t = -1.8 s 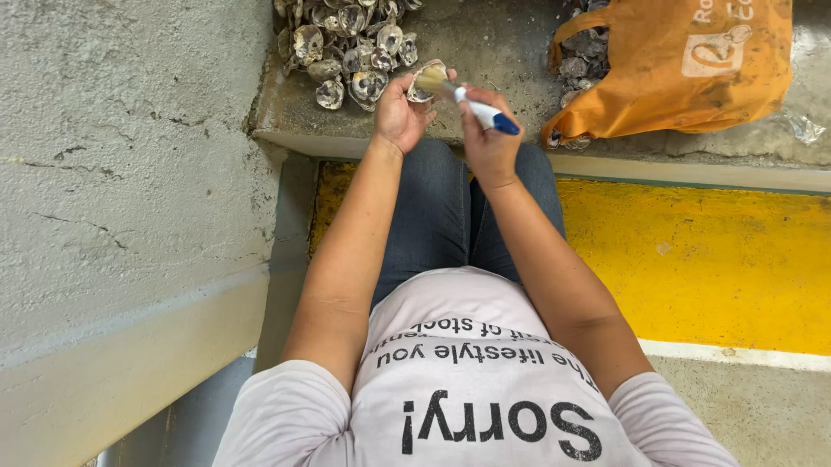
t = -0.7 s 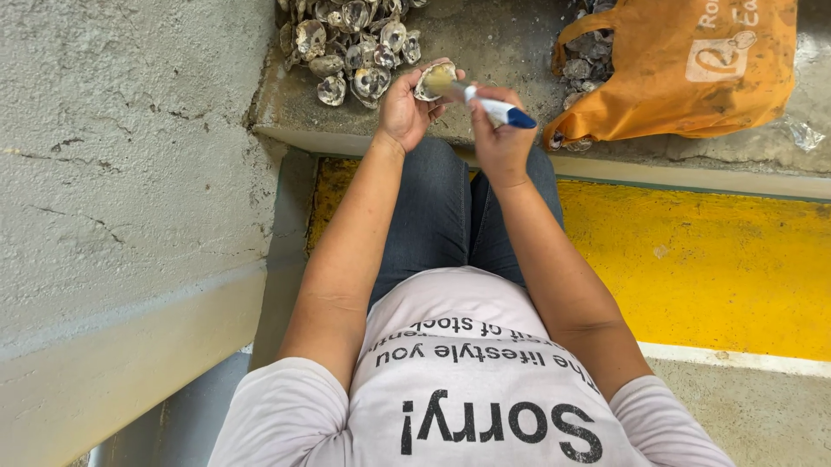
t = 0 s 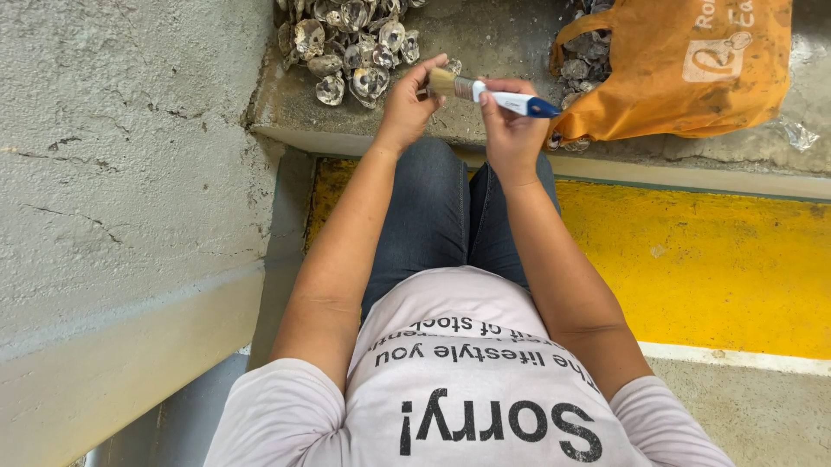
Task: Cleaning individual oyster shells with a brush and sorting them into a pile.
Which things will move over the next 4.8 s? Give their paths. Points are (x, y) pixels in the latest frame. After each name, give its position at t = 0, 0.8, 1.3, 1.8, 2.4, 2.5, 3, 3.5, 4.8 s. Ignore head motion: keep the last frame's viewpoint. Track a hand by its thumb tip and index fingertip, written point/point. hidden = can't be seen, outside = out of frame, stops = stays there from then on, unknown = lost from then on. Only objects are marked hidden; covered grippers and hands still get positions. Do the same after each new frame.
white and blue paintbrush: (493, 97) (497, 91) (507, 93) (492, 94) (504, 97) (490, 102) (515, 88) (500, 95) (515, 93)
left hand: (447, 99)/(447, 57) (433, 87)/(408, 30) (441, 92)/(436, 55) (441, 97)/(446, 66) (425, 81)/(442, 61) (421, 77)/(438, 58) (425, 79)/(441, 65) (445, 98)/(442, 53) (440, 80)/(435, 62)
right hand: (483, 97)/(491, 87) (485, 93)/(492, 85) (496, 93)/(505, 83) (480, 95)/(485, 89) (493, 96)/(500, 88) (478, 103)/(485, 96) (502, 87)/(508, 79) (489, 96)/(496, 88) (506, 93)/(513, 87)

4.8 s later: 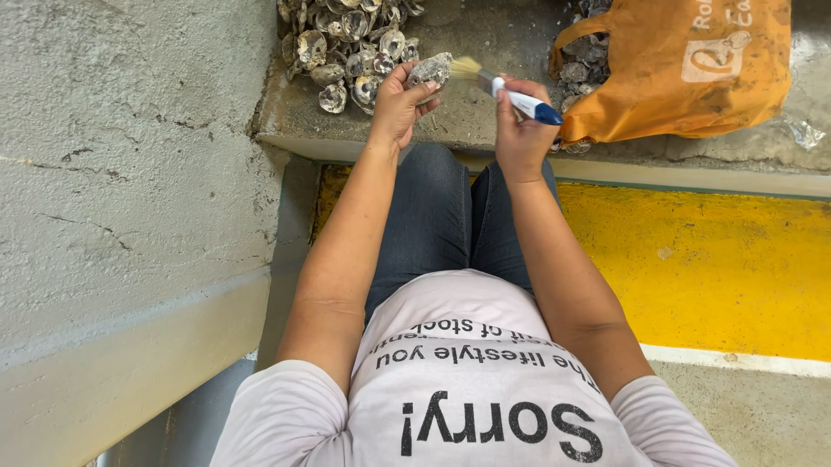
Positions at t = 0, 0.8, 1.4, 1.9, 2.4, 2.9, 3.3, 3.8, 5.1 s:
white and blue paintbrush: (506, 93) (504, 92) (502, 93) (489, 98) (493, 92) (513, 89) (499, 92) (511, 89) (504, 111)
larger oval oyster shell: (430, 71) (431, 80) (437, 80) (430, 74) (444, 74) (443, 82) (433, 84) (435, 85) hidden
left hand: (433, 83)/(428, 65) (442, 91)/(440, 84) (446, 94)/(443, 82) (435, 89)/(434, 51) (440, 101)/(439, 44) (442, 105)/(437, 50) (436, 105)/(431, 49) (437, 104)/(433, 59) (559, 32)/(576, 13)
right hand: (498, 93)/(505, 87) (493, 89)/(500, 83) (489, 92)/(496, 84) (479, 98)/(482, 89) (482, 95)/(488, 87) (501, 89)/(507, 82) (488, 93)/(495, 85) (501, 90)/(506, 81) (494, 107)/(498, 100)

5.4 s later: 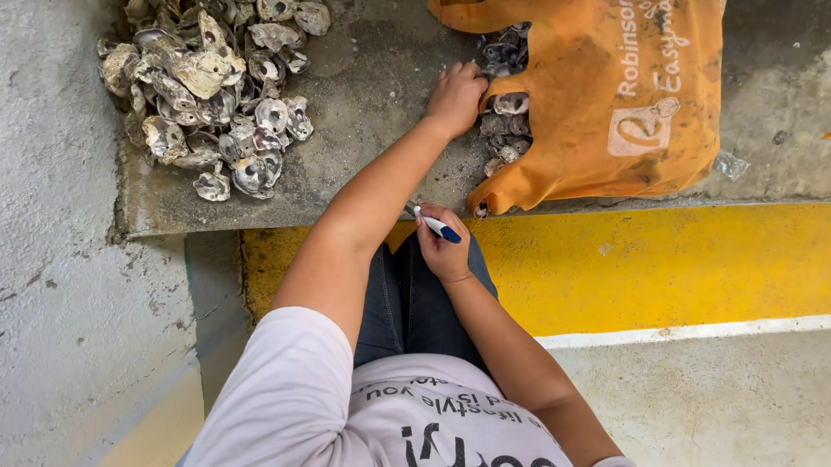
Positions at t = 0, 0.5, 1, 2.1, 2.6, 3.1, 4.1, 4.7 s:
white and blue paintbrush: (430, 222) (435, 226) (429, 243) (374, 285) (373, 279) (376, 286) (380, 280) (369, 288)
small round oyster shell: hidden (444, 98) (345, 193) (330, 202) (333, 205) (327, 204) (334, 208) (331, 202)
left hand: (473, 96)/(484, 89) (431, 101)/(440, 79) (332, 205)/(331, 170) (325, 210)/(324, 190) (327, 211)/(335, 194) (323, 214)/(321, 189) (314, 208)/(340, 196) (322, 210)/(327, 186)
right hand: (419, 217)/(423, 212) (426, 223)/(430, 217) (422, 245)/(429, 235) (371, 283)/(368, 281) (362, 282)/(363, 277) (368, 286)/(371, 282) (370, 280)/(372, 273) (362, 290)/(364, 284)

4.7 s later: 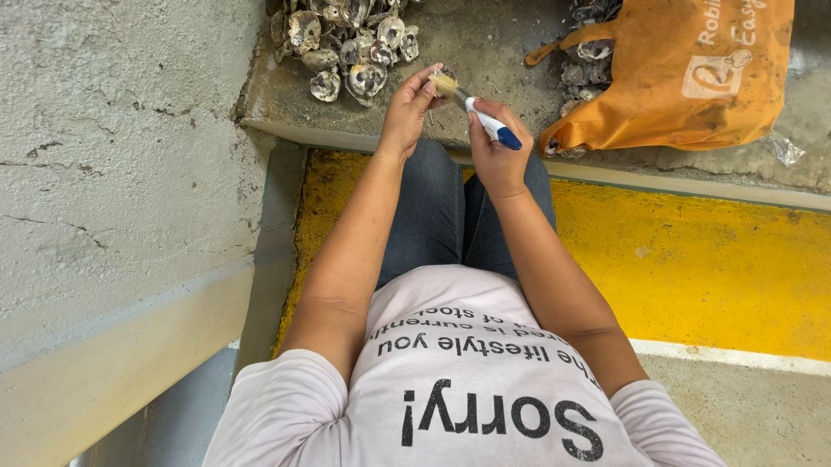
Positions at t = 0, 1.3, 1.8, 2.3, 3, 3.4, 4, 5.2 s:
white and blue paintbrush: (478, 112) (482, 105) (508, 96) (508, 92) (508, 92) (506, 89) (503, 85) (510, 93)
small round oyster shell: (440, 80) (442, 81) (436, 80) (438, 76) (435, 64) (436, 67) (436, 72) (437, 61)
left hand: (433, 83)/(441, 68) (436, 82)/(446, 68) (437, 90)/(441, 63) (447, 89)/(431, 38) (440, 75)/(441, 47) (438, 77)/(438, 49) (442, 81)/(435, 64) (423, 63)/(427, 60)
right hand: (470, 114)/(476, 105) (476, 107)/(483, 99) (498, 99)/(503, 88) (502, 92)/(506, 85) (505, 94)/(508, 86) (500, 88)/(505, 79) (497, 86)/(499, 77) (501, 95)/(508, 86)

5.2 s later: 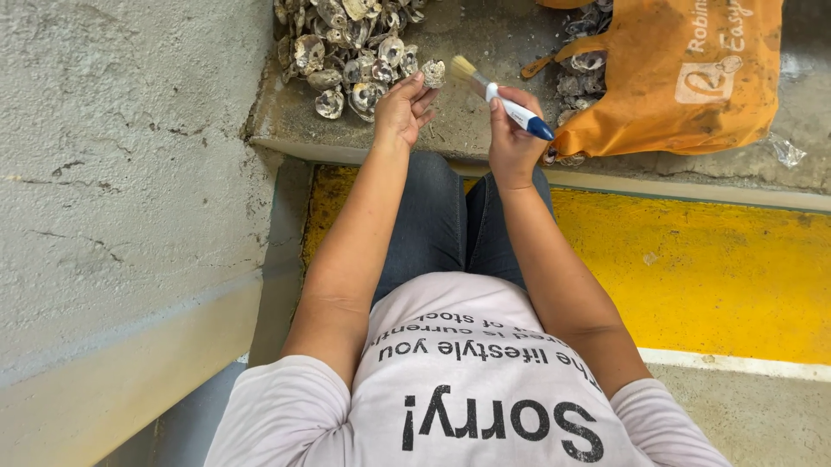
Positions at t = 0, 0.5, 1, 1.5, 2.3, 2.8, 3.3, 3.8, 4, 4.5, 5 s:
white and blue paintbrush: (503, 100) (489, 104) (510, 101) (490, 104) (473, 113) (487, 107) (478, 104) (483, 107) (482, 105) (503, 101) (506, 96)
right hand: (494, 101)/(500, 93) (481, 106)/(486, 98) (500, 99)/(506, 91) (483, 107)/(487, 99) (467, 117)/(469, 110) (477, 110)/(480, 102) (469, 106)/(472, 100) (474, 110)/(478, 99) (474, 108)/(479, 97) (495, 104)/(501, 95) (501, 96)/(506, 89)

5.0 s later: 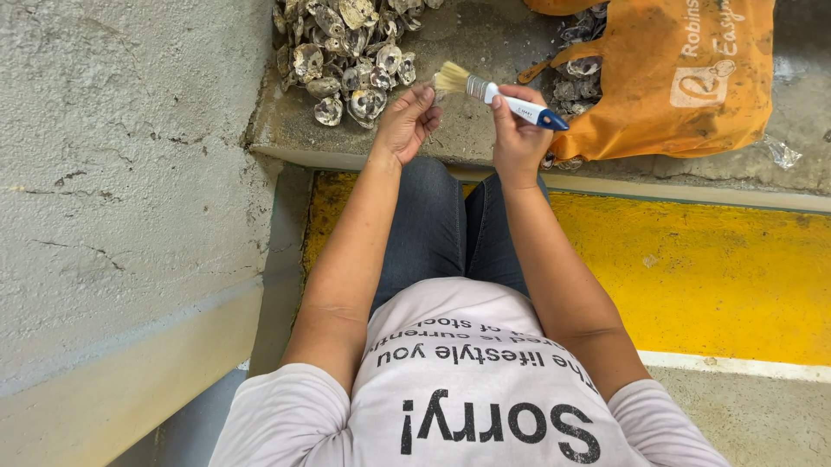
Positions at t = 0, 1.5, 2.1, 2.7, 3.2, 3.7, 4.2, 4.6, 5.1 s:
white and blue paintbrush: (501, 99) (478, 114) (473, 118) (477, 116) (489, 110) (477, 113) (482, 117) (518, 130) (522, 125)
small round oyster shell: (438, 91) (436, 97) (430, 99) (437, 89) (436, 83) (438, 81) (433, 105) (390, 51) hidden
left hand: (427, 93)/(434, 86) (421, 81)/(439, 101) (417, 77)/(431, 102) (421, 84)/(436, 96) (425, 94)/(432, 76) (423, 92)/(434, 86) (419, 95)/(433, 105) (394, 60)/(385, 33) (341, 25)/outside
right hand: (496, 99)/(501, 92) (473, 115)/(476, 108) (466, 120)/(469, 113) (468, 118)/(474, 108) (481, 111)/(485, 102) (467, 113)/(472, 103) (473, 119)/(477, 109) (509, 131)/(513, 123) (517, 125)/(521, 117)

